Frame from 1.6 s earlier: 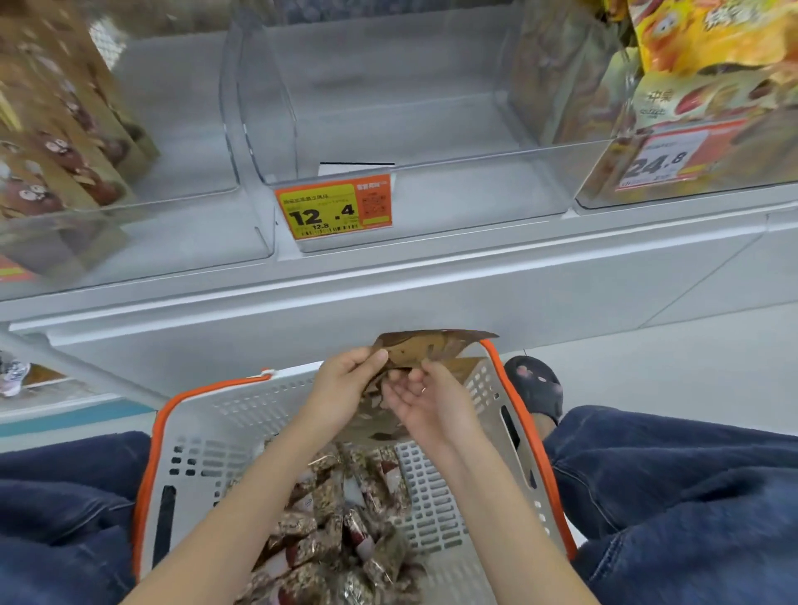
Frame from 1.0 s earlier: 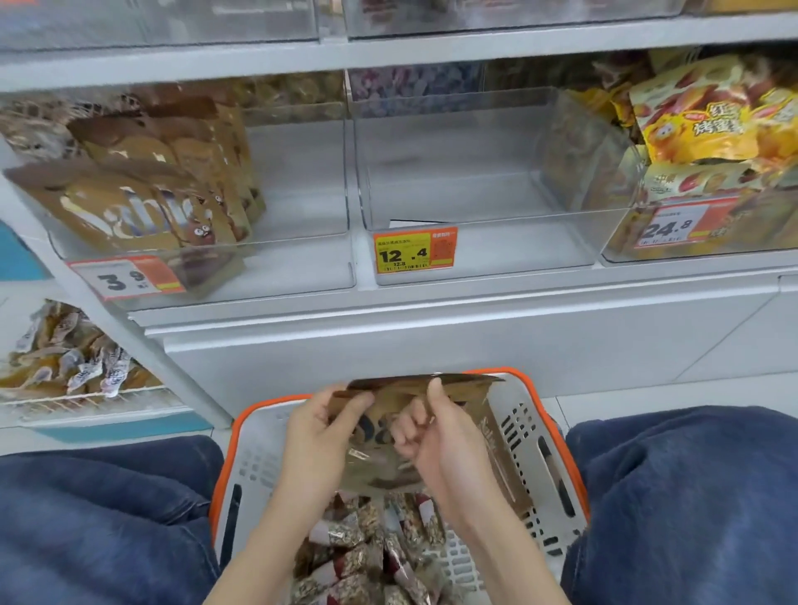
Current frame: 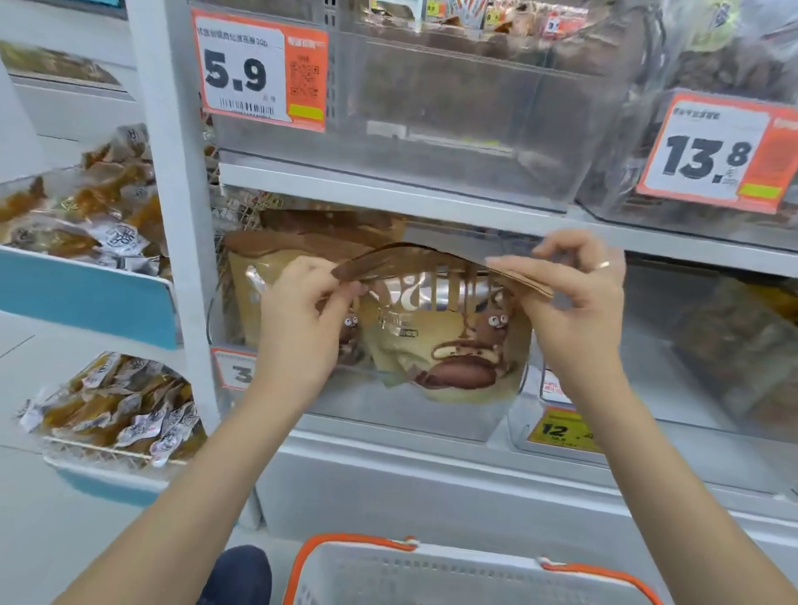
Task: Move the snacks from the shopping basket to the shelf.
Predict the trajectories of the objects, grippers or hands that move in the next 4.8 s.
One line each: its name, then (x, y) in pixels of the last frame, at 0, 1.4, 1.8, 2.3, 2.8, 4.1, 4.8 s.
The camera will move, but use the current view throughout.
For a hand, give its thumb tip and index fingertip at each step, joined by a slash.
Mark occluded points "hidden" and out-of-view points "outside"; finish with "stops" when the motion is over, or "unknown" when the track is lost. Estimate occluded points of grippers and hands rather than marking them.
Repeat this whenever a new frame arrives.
brown Sable cookie pouch: hidden outside outside (559, 601) (491, 267) (424, 313) (424, 313)
left hand: (356, 282)/(365, 302) (454, 559)/(476, 545) outside outside (375, 311)/(383, 289) outside outside
right hand: (511, 266)/(499, 248) outside outside (590, 593)/outside (546, 255)/(586, 308) outside outside

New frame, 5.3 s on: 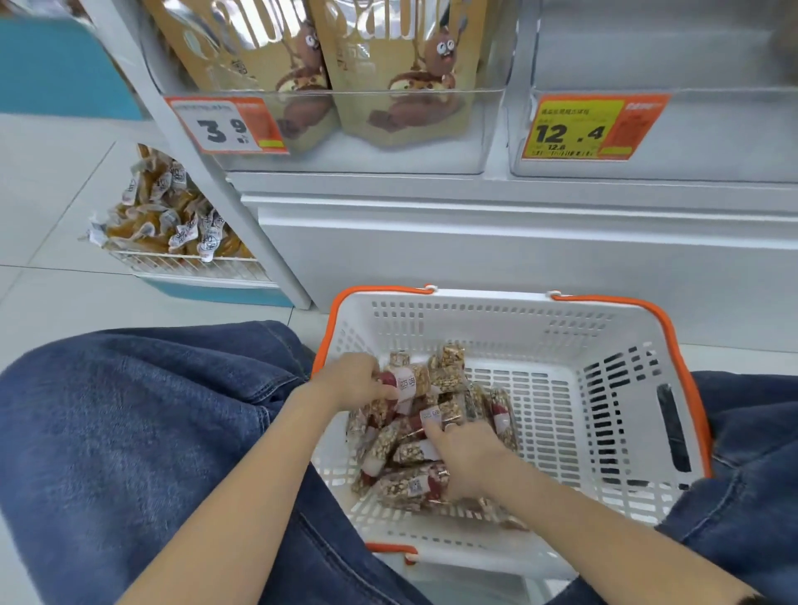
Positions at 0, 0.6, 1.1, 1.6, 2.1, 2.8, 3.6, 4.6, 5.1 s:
nut bar with red label: (399, 384) outside (545, 48) hidden hidden hidden hidden hidden hidden
bunch of wrapped nut bars: (414, 472) outside (606, 51) (601, 82) (597, 81) (572, 73) stops
bunch of wrapped nut bars: hidden hidden hidden hidden hidden (435, 420) (451, 415) (618, 23) (615, 121)
bunch of wrapped nut bars: hidden hidden hidden hidden hidden hidden (477, 445) (723, 49) (712, 63)
left hand: (400, 391)/(375, 392) outside (557, 5)/outside (571, 82)/(561, 49) (582, 61)/(592, 72) (398, 402)/(410, 382) (418, 416)/(431, 386) outside (711, 83)/(667, 77)
right hand: (448, 480)/(421, 415) outside (624, 78)/outside (623, 74)/(627, 32) (610, 48)/(622, 14) (454, 437)/(459, 382) (462, 432)/(461, 396) (759, 25)/(746, 18) (728, 90)/(701, 77)

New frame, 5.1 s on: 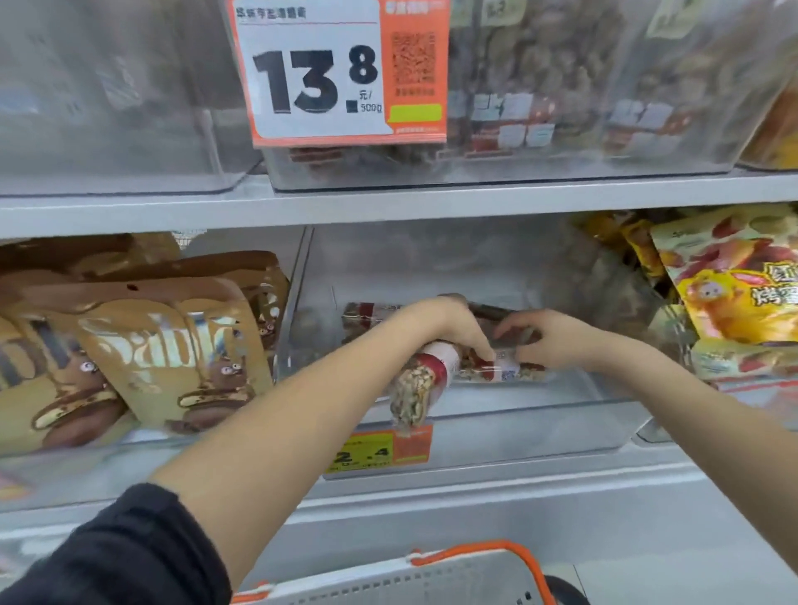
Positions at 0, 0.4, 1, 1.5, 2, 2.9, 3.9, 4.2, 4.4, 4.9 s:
bunch of wrapped nut bars: (436, 374) (431, 342) (469, 395) (469, 395) (469, 395) (469, 395) hidden hidden hidden hidden
bunch of wrapped nut bars: (499, 324) (488, 325) (473, 325) stops
bunch of wrapped nut bars: hidden hidden hidden outside outside (545, 345) (515, 392) stops
left hand: (495, 357)/(464, 343) (420, 282)/(421, 305) outside/(258, 603) outside outside outside outside outside outside outside
right hand: (514, 354)/(492, 340) (449, 302)/(448, 314) (357, 573)/(346, 562) outside outside (569, 382)/(526, 333) (390, 471)/(386, 449) outside outside outside

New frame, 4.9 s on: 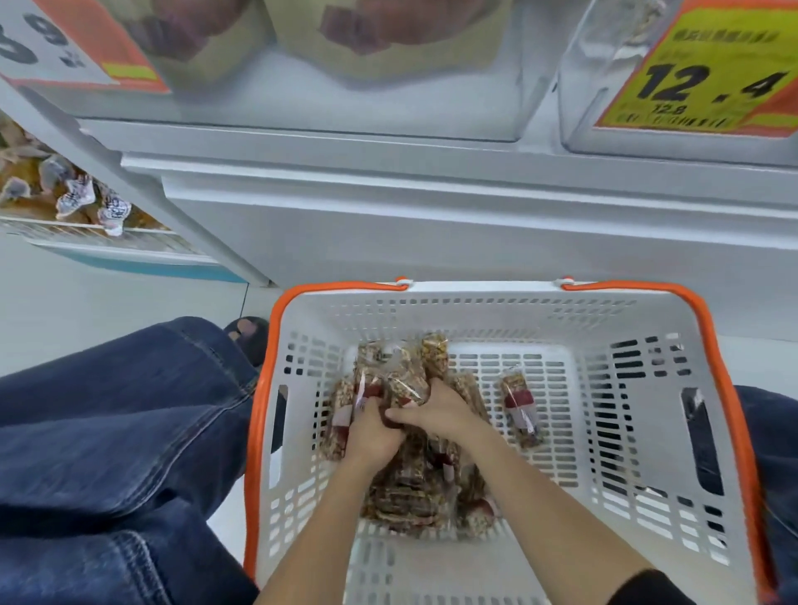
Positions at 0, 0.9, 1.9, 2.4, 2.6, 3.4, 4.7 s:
nut bar with red label: (369, 387) (394, 382) outside (751, 9) (755, 19) outside outside
bunch of wrapped nut bars: (409, 380) (457, 383) hidden outside outside outside hidden
left hand: (402, 425)/(393, 404) (391, 379)/(394, 384) outside outside outside (377, 404)/(397, 365) (420, 485)/(399, 450)
right hand: (385, 410)/(428, 378) (440, 386)/(443, 375) unknown

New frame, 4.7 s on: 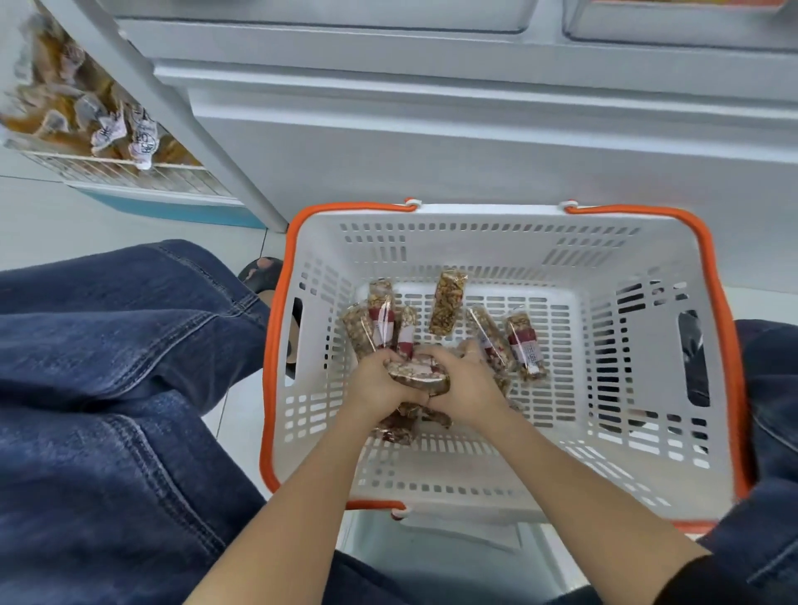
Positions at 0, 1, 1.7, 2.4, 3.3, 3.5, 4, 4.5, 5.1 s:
bunch of wrapped nut bars: (418, 377) outside hidden outside hidden hidden hidden hidden outside
nut bar with red label: hidden hidden hidden hidden (378, 300) (377, 305) (379, 325) (441, 309) (777, 74)
bunch of wrapped nut bars: hidden hidden hidden hidden (443, 355) (426, 358) (436, 339) (487, 295) outside
left hand: (426, 403)/(407, 370) outside outside (661, 2)/outside (402, 343)/(381, 308) (407, 351)/(358, 296) (406, 320)/(396, 332) (465, 321)/(462, 311) outside

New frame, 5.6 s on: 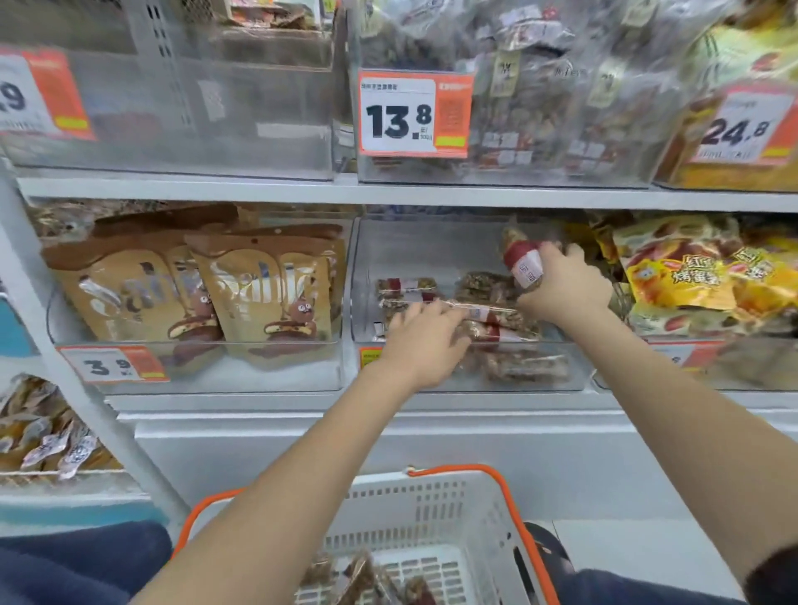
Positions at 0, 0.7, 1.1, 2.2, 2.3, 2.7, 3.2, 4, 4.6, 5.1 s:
bunch of wrapped nut bars: (524, 262) (528, 290) (528, 290) (528, 290) (528, 290) (528, 290) (528, 290) hidden hidden hidden
bunch of wrapped nut bars: hidden hidden outside outside outside (326, 594) (334, 472) (469, 270) (474, 311) (478, 314)
bunch of wrapped nut bars: hidden hidden outside outside outside outside (469, 419) (526, 256) (521, 268) (525, 291)
left hand: (465, 334)/(463, 309) outside/(287, 595) outside outside outside (314, 558)/(326, 571) (329, 439)/(318, 449) (474, 239)/(437, 237) (465, 281)/(438, 255) (353, 504)/(366, 484)
right hand: (514, 300)/(540, 257) (381, 562)/(395, 527) outside/(372, 573) outside outside (334, 599)/(367, 548) (429, 406)/(468, 352) (504, 267)/(523, 218) (510, 292)/(511, 264) (385, 511)/(377, 486)

